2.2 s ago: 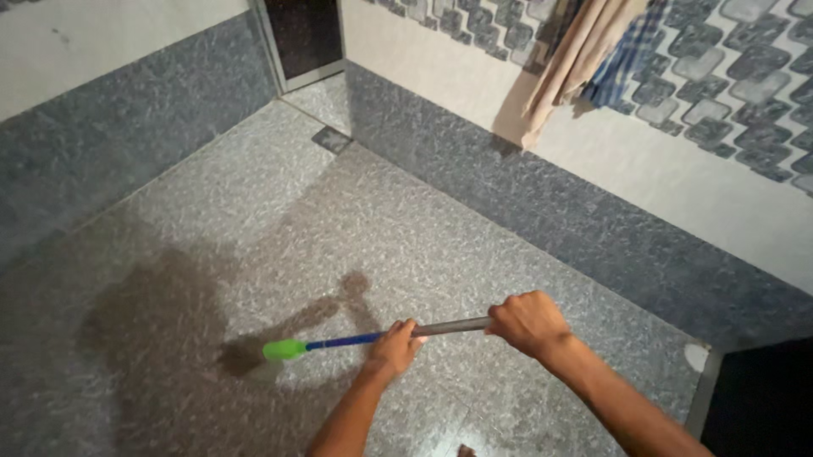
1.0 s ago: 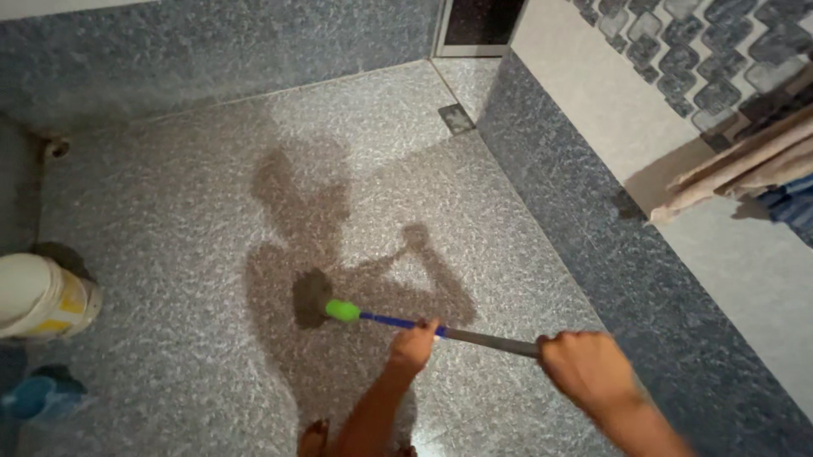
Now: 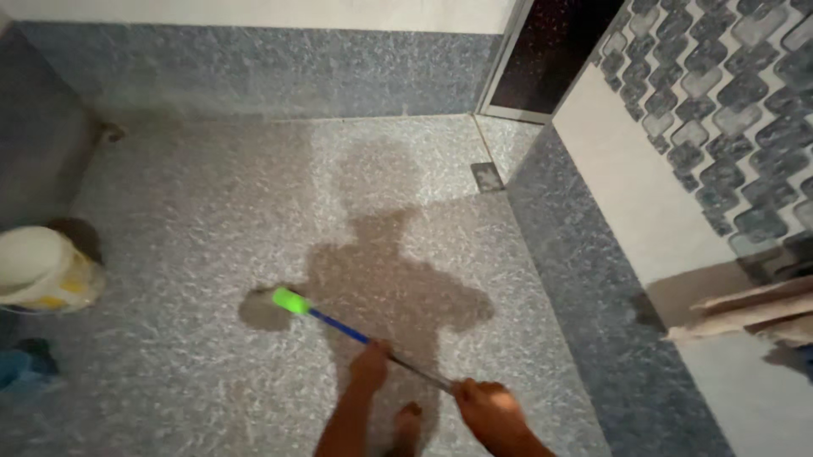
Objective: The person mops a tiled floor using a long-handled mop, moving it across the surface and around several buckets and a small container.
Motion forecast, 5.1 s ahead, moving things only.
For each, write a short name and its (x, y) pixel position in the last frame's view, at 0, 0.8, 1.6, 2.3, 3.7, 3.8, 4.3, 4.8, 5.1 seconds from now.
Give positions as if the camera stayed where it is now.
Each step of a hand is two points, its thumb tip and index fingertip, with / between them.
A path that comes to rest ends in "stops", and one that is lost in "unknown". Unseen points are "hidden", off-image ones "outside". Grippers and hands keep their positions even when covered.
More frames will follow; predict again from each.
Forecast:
long-handled string mop with blue and grey pole and green collar: (352, 334) (399, 265) (379, 273) (361, 278) (368, 279) (394, 274) (367, 273) (385, 276) (395, 270)
left hand: (389, 346)/(392, 345) (435, 257)/(434, 237) (422, 265)/(407, 244) (397, 279)/(384, 255) (417, 285)/(407, 260) (443, 286)/(434, 261) (403, 281)/(400, 259) (435, 285)/(422, 261) (439, 280)/(431, 257)
right hand: (464, 400)/(463, 394) (512, 195)/(509, 193) (493, 207)/(490, 205) (456, 224)/(456, 221) (491, 248)/(483, 242) (516, 230)/(509, 225) (466, 227)/(469, 227) (499, 229)/(495, 228) (506, 217)/(498, 210)

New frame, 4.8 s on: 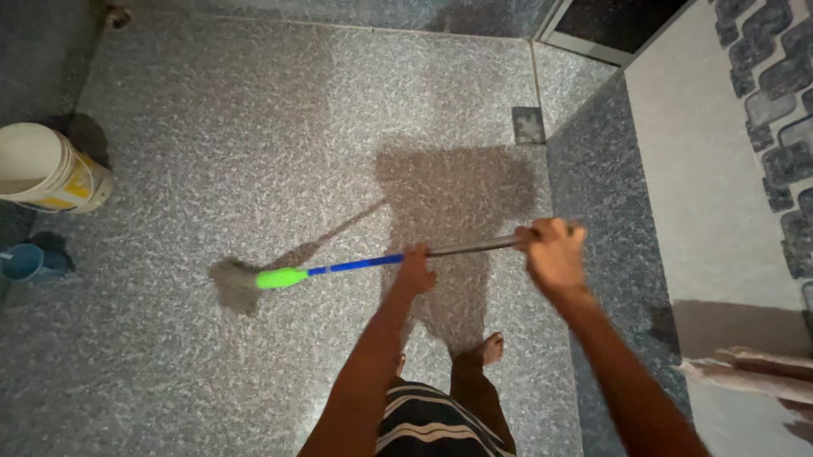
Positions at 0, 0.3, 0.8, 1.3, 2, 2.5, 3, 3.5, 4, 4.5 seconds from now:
long-handled string mop with blue and grey pole and green collar: (385, 260) (396, 258) (350, 272) (396, 257) (395, 218) (374, 215) (386, 190) (353, 172) (348, 165) (332, 201)
left hand: (438, 271)/(430, 242) (444, 267)/(441, 241) (399, 285)/(391, 256) (446, 273)/(439, 247) (450, 225)/(425, 199) (416, 219)/(392, 197) (426, 188)/(404, 169) (377, 171)/(356, 158) (375, 152)/(350, 144) (351, 187)/(322, 185)
right hand: (523, 247)/(519, 243) (536, 239)/(529, 228) (481, 263)/(480, 254) (540, 243)/(534, 231) (522, 156)/(520, 156) (482, 160)/(474, 153) (496, 99)/(481, 94) (423, 49)/(415, 48) (410, 25)/(404, 27) (357, 78)/(351, 78)

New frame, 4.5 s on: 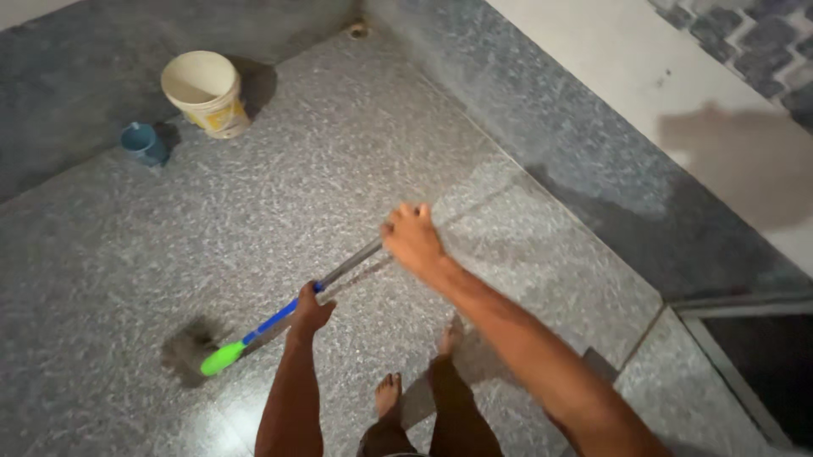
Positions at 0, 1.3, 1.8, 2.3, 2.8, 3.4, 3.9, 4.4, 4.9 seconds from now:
long-handled string mop with blue and grey pole and green collar: (290, 307) (240, 323) (312, 238) (306, 225) (333, 197) (207, 206) (265, 183) (185, 230) (305, 193)
left hand: (336, 297)/(318, 274) (304, 310)/(251, 293) (372, 228)/(332, 208) (377, 226)/(345, 202) (408, 202)/(386, 175) (268, 204)/(241, 189) (331, 171)/(298, 158) (247, 219)/(220, 206) (368, 184)/(335, 165)
right hand: (395, 236)/(393, 230) (331, 256)/(334, 251) (422, 156)/(416, 147) (414, 167)/(412, 158) (466, 155)/(459, 138) (284, 126)/(277, 121) (337, 77)/(323, 63) (258, 138)/(250, 134) (397, 101)/(392, 89)

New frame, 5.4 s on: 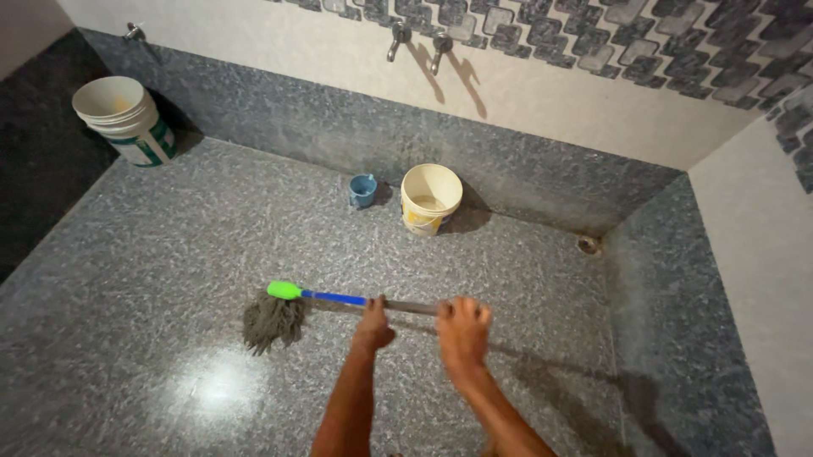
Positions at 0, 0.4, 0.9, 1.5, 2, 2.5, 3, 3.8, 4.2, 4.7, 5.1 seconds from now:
long-handled string mop with blue and grey pole and green collar: (354, 301) (338, 299) (354, 303) (365, 268) (369, 265) (350, 222) (288, 221) (264, 214) (223, 233) (204, 197) (202, 239)
left hand: (389, 328)/(383, 292) (361, 334)/(365, 296) (388, 327)/(381, 282) (389, 290)/(384, 256) (415, 277)/(404, 244) (381, 241)/(369, 216) (318, 234)/(298, 220) (301, 223)/(282, 210) (261, 235)/(231, 234) (255, 186)/(206, 183) (237, 233)/(207, 229)
right hand: (446, 316)/(446, 309) (428, 314)/(427, 302) (467, 263)/(461, 253) (491, 218)/(486, 214) (457, 240)/(454, 239) (450, 153)/(441, 140) (375, 162)/(367, 160) (330, 119)/(317, 118) (273, 137)/(264, 139) (211, 90)/(203, 96) (231, 142)/(220, 143)

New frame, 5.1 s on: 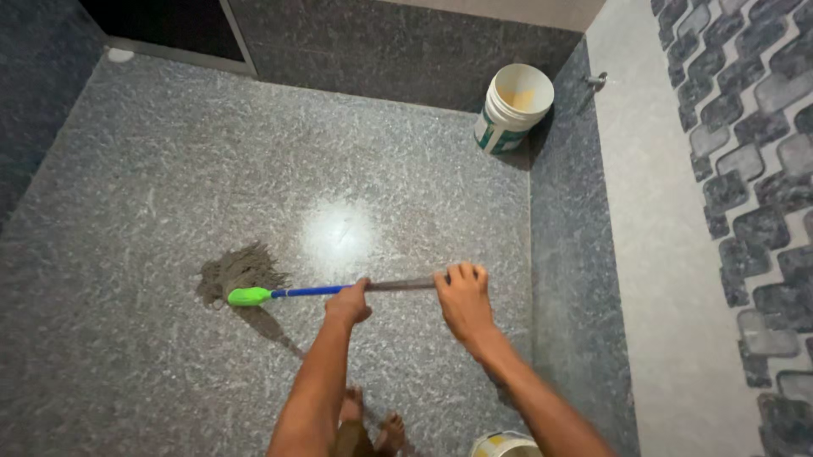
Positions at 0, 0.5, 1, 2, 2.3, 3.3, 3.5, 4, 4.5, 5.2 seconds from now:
long-handled string mop with blue and grey pole and green collar: (330, 291) (367, 263) (302, 250) (312, 244) (362, 181) (328, 198) (328, 171) (286, 200) (302, 183) (271, 233)
left hand: (366, 309)/(365, 276) (405, 285)/(393, 252) (340, 272)/(323, 246) (347, 258)/(321, 240) (395, 199)/(366, 183) (373, 196)/(331, 188) (368, 175)/(335, 164) (327, 208)/(291, 202) (338, 181)/(302, 181) (308, 230)/(272, 234)
right hand: (445, 289)/(440, 277) (498, 229)/(482, 217) (412, 208)/(404, 203) (417, 172)/(406, 166) (467, 92)/(450, 86) (415, 93)/(400, 92) (398, 54)/(384, 53) (347, 95)/(332, 92) (358, 66)/(347, 68) (318, 115)/(306, 120)

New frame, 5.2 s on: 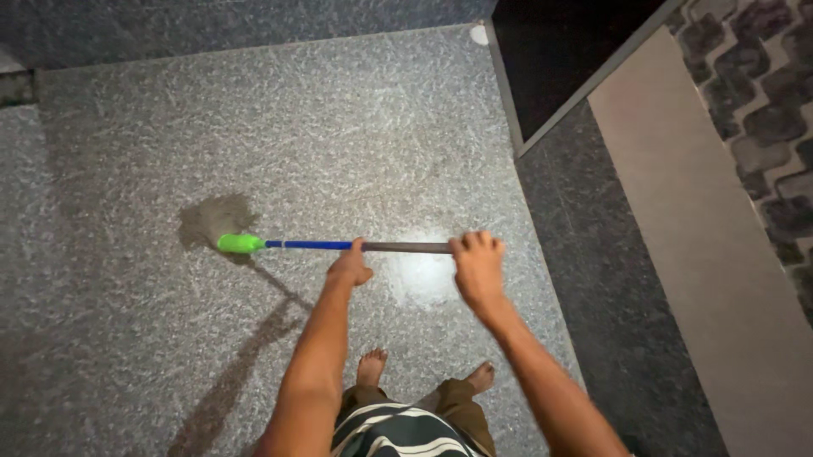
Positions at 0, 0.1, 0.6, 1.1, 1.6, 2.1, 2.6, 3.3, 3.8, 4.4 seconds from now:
long-handled string mop with blue and grey pole and green collar: (333, 245) (349, 244) (349, 244) (344, 235) (372, 244) (357, 265) (397, 253) (383, 288) (309, 281) (367, 263)
left hand: (368, 273)/(358, 239) (389, 271)/(377, 236) (383, 279)/(372, 243) (381, 262)/(380, 236) (407, 271)/(405, 239) (400, 297)/(391, 260) (438, 282)/(432, 245) (414, 312)/(410, 284) (352, 297)/(333, 268) (410, 287)/(398, 255)
right hand: (461, 256)/(450, 245) (486, 258)/(476, 247) (482, 260)/(471, 242) (471, 251)/(462, 237) (514, 253)/(498, 233) (499, 274)/(488, 262) (556, 243)/(539, 231) (494, 265)/(482, 253) (429, 269)/(424, 255) (501, 227)/(494, 218)

